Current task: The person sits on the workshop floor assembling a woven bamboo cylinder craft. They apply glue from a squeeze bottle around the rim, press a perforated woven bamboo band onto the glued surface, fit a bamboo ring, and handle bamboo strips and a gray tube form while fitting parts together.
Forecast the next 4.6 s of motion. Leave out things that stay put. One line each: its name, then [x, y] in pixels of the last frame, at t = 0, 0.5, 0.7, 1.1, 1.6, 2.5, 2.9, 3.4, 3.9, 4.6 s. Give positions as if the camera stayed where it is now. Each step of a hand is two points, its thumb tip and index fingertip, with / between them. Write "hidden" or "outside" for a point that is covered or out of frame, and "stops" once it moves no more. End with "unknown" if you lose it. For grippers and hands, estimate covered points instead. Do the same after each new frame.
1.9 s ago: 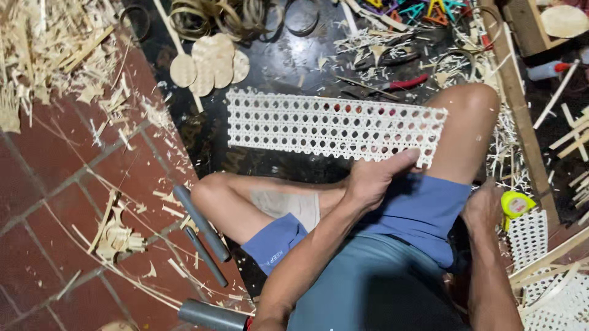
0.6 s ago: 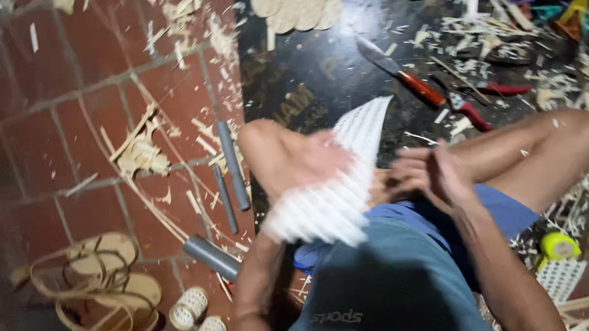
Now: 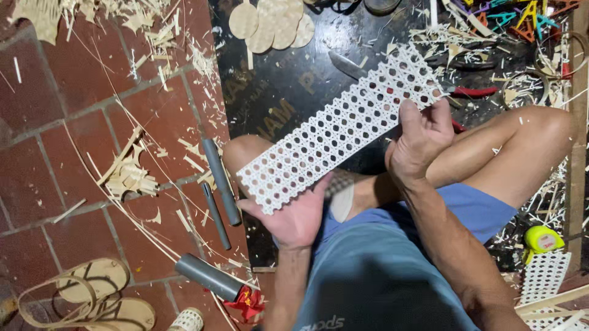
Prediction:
white perforated woven bamboo band: [342, 127] [320, 142] [314, 186] [323, 186] [332, 191] [312, 162] [312, 166] [302, 174] [307, 180] [310, 176]
thin bamboo ring: [382, 4] [382, 4] [382, 4] [382, 4] [382, 4] [382, 4] [382, 4] outside [415, 30] [416, 102]
left hand: [232, 207]/[265, 148] [255, 160]/[244, 139] [267, 156]/[262, 136] [294, 183]/[310, 160] [307, 214]/[327, 176] [305, 173]/[299, 148] [303, 173]/[300, 151] [314, 199]/[285, 156] [319, 203]/[289, 161] [320, 197]/[291, 156]
right hand: [408, 103]/[419, 83] [379, 159]/[388, 104] [363, 188]/[354, 166] [335, 161]/[333, 155] [344, 171]/[338, 159] [314, 174]/[302, 169] [312, 174]/[300, 170] [417, 19]/[398, 9] [451, 9]/[444, 15] [430, 86]/[421, 97]

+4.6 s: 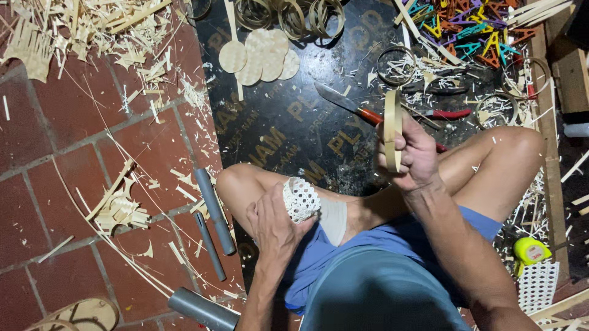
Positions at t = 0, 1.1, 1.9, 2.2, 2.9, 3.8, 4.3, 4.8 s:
white perforated woven bamboo band: [301, 200] [306, 198] [310, 194] [310, 196] [312, 209] [304, 235] [313, 238] [327, 144]
thin bamboo ring: [393, 131] [344, 171] [303, 187] [297, 193] [301, 202] [270, 224] [289, 226] [317, 140]
left hand: [313, 220]/[282, 182] [324, 217]/[285, 182] [307, 216]/[289, 184] [313, 211]/[285, 188] [329, 220]/[291, 199] [279, 231]/[285, 214] [281, 233]/[282, 219] [310, 135]/[311, 124]
right hand: [405, 113]/[398, 124] [367, 157]/[370, 144] [313, 217]/[311, 208] [310, 217]/[312, 211] [317, 187]/[315, 182] [299, 215]/[297, 207] [316, 225]/[322, 222] [334, 129]/[337, 127]

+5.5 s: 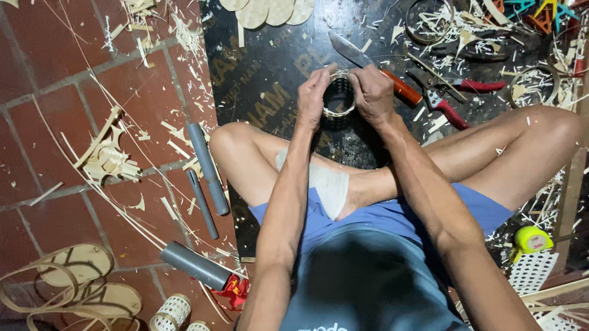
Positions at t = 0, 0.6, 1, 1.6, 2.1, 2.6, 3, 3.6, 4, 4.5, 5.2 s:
white perforated woven bamboo band: [339, 95] [340, 93] [342, 94] [345, 89] [343, 87] [340, 81] [348, 97] stops
thin bamboo ring: [339, 93] [341, 90] [343, 90] [345, 85] [343, 84] [352, 88] [346, 102] hidden hidden hidden hidden
left hand: [327, 67]/[337, 63] [322, 56]/[342, 55] [327, 50]/[334, 53] [324, 64]/[336, 66] [313, 68]/[326, 63] [319, 77]/[321, 75] [330, 125]/[340, 113] [276, 126]/[275, 117] [244, 121]/[243, 115] [245, 118]/[244, 114] [251, 115]/[250, 110]
right hand: [347, 69]/[348, 69] [346, 63]/[340, 63] [333, 72]/[334, 66] [341, 57]/[343, 57] [350, 49]/[350, 55] [371, 63]/[367, 61] [397, 31]/[398, 27] outside outside unknown

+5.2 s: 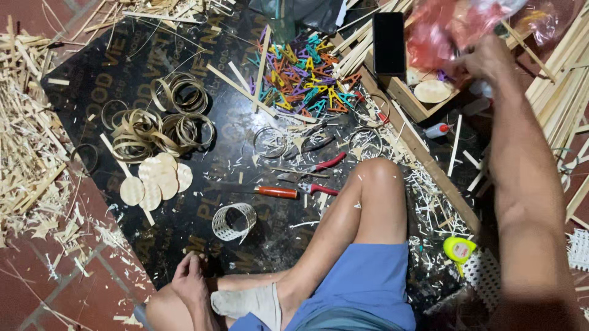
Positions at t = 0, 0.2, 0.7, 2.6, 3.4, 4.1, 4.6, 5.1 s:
thin bamboo ring: hidden hidden hidden hidden hidden [209, 122] [249, 133] [253, 218]
dark-framed eyeglasses: [457, 55] [492, 45] [340, 199] hidden hidden hidden hidden hidden
left hand: [193, 255]/[192, 250] [196, 250]/[196, 244] [286, 233]/[285, 212] unknown
right hand: [455, 61]/[463, 54] [494, 69]/[508, 58] [353, 194]/[340, 187] [259, 299]/[263, 303] [244, 112]/[241, 111] [207, 125]/[211, 119] [273, 126]/[269, 129] [274, 196]/[267, 200]

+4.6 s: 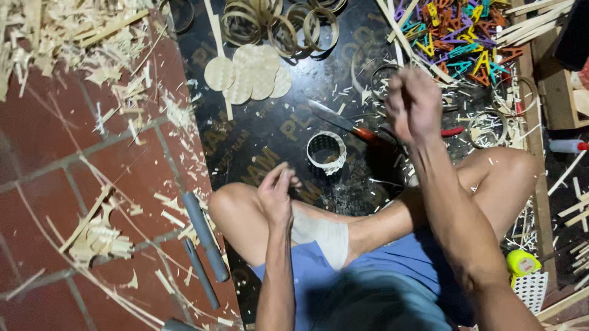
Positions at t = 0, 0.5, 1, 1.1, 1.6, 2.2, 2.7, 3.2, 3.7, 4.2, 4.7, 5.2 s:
white perforated woven bamboo band: [327, 153] [327, 153] [327, 153] [327, 153] [327, 153] [327, 153] [327, 153] [317, 145] [313, 141] [315, 142] [317, 144] [319, 146]
thin bamboo ring: [374, 72] [344, 164] [341, 170] [343, 172] [331, 166] [315, 157] [328, 170] [316, 136] [312, 135] [314, 136] [316, 139] [318, 142]
left hand: [289, 171]/[288, 161] [318, 163]/[319, 148] [317, 187]/[314, 171] [317, 188]/[314, 172] [303, 179]/[305, 166] [326, 189]/[325, 182] [316, 171]/[315, 164] [305, 136]/[297, 126] [302, 117]/[303, 119] [299, 116]/[313, 113] [302, 118]/[318, 119] [305, 119]/[318, 117]
right hand: [408, 75]/[400, 76] [378, 151]/[366, 152] [371, 152]/[358, 155] [368, 153]/[354, 164] [351, 148]/[342, 147] [358, 143]/[345, 149] [343, 159]/[340, 147] [329, 127]/[327, 121] [321, 120]/[322, 114] [323, 119]/[324, 119] [323, 124]/[325, 123] [326, 124]/[324, 122]

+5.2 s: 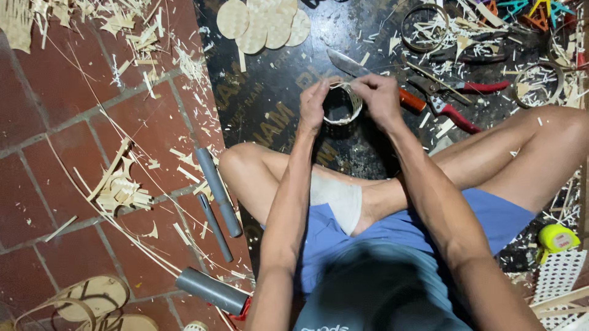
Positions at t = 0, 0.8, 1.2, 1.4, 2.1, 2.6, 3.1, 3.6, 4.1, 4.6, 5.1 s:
white perforated woven bamboo band: [341, 103] [340, 105] [350, 120] [350, 137] [359, 154] [357, 138] [360, 137] [359, 133] [354, 143] [348, 139] [354, 137]
thin bamboo ring: [341, 102] [339, 103] [350, 118] [350, 134] [359, 151] [357, 136] [360, 134] [359, 130] [354, 140] [348, 137] [354, 135]
left hand: [327, 74]/[342, 74] [329, 94]/[324, 84] [329, 121]/[321, 112] [334, 126]/[330, 119] [345, 144]/[342, 139] [339, 126]/[340, 124] [345, 123]/[343, 124] [345, 116]/[341, 117] [339, 127]/[338, 129] [335, 127]/[331, 121] [341, 124]/[343, 118]
right hand: [350, 80]/[349, 78] [355, 95]/[357, 89] [366, 119]/[374, 110] [365, 115]/[369, 111] [365, 135]/[367, 131] [362, 120]/[365, 113] [365, 119]/[367, 111] [362, 118]/[366, 109] [359, 126]/[362, 120] [360, 125]/[368, 113] [362, 121]/[372, 120]

